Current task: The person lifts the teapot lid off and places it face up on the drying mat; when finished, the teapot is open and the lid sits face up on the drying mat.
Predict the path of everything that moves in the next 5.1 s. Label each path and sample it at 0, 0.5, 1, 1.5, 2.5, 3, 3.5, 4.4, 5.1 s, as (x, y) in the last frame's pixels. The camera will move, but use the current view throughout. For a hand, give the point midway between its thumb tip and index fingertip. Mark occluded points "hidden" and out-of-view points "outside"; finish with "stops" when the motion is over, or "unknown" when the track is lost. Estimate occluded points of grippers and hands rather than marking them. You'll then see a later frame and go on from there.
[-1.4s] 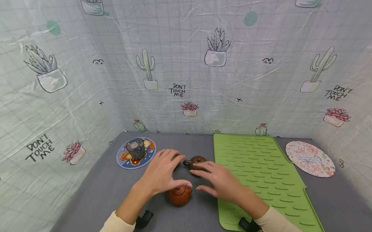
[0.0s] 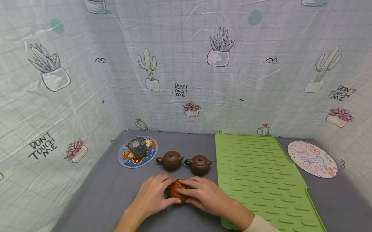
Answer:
orange clay teapot lid: (180, 187) (179, 187) (180, 187) (180, 185) (196, 173) (208, 168) (215, 167) (225, 182) (227, 194)
right hand: (180, 197) (179, 196) (180, 196) (182, 192) (196, 176) (208, 169) (217, 169) (227, 188) (229, 199)

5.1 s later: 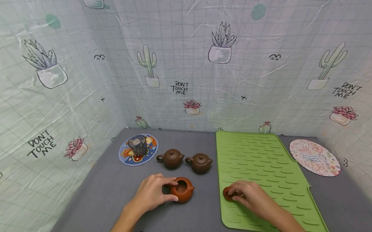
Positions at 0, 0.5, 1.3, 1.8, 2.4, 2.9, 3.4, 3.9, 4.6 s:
left hand: (177, 193) (177, 193) (177, 193) (177, 193) (177, 194) (181, 186) (188, 175) (193, 166) (195, 164)
right hand: (230, 198) (229, 199) (228, 199) (229, 201) (231, 199) (226, 187) (214, 172) (202, 164) (199, 165)

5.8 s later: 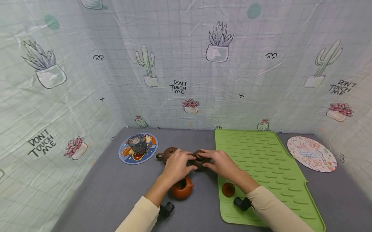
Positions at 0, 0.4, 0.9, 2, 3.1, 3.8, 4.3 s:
dark brown clay teapot lid: (200, 155) (203, 153) (206, 152) (208, 143) (223, 147) (226, 156) (226, 165)
right hand: (199, 160) (202, 158) (204, 155) (209, 146) (223, 151) (226, 160) (226, 168)

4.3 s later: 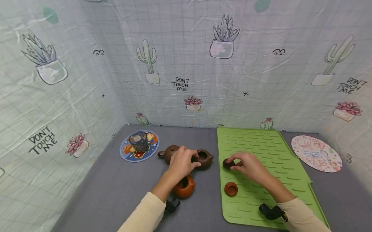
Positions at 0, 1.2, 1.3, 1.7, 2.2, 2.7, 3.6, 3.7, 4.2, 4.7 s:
left hand: (199, 162) (199, 163) (200, 163) (200, 163) (200, 164) (199, 164) (170, 155) (168, 155) (167, 159) (167, 159)
right hand: (228, 167) (229, 172) (229, 172) (229, 172) (230, 173) (228, 170) (198, 151) (192, 152) (176, 158) (173, 159)

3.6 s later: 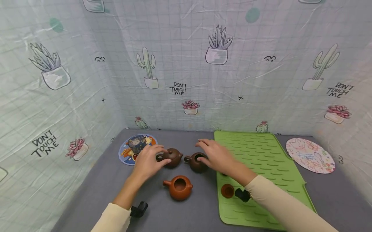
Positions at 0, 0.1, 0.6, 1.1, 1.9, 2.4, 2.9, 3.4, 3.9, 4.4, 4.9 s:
brown clay teapot lid: (171, 153) (171, 153) (171, 153) (170, 153) (169, 153) (169, 153) (171, 153) (176, 147) (181, 142) (186, 137) (192, 132)
right hand: (195, 153) (189, 154) (173, 161) (170, 161) (169, 160) (169, 159) (170, 158) (175, 150) (181, 143) (185, 136) (195, 130)

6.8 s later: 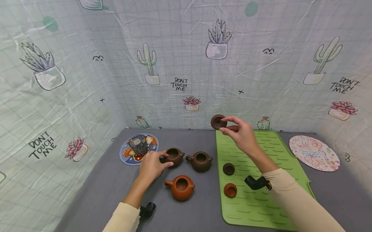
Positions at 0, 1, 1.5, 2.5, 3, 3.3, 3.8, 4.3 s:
brown clay teapot lid: (219, 122) (226, 129) (225, 136) (227, 146) stops
right hand: (220, 125) (228, 132) (228, 139) (229, 148) stops

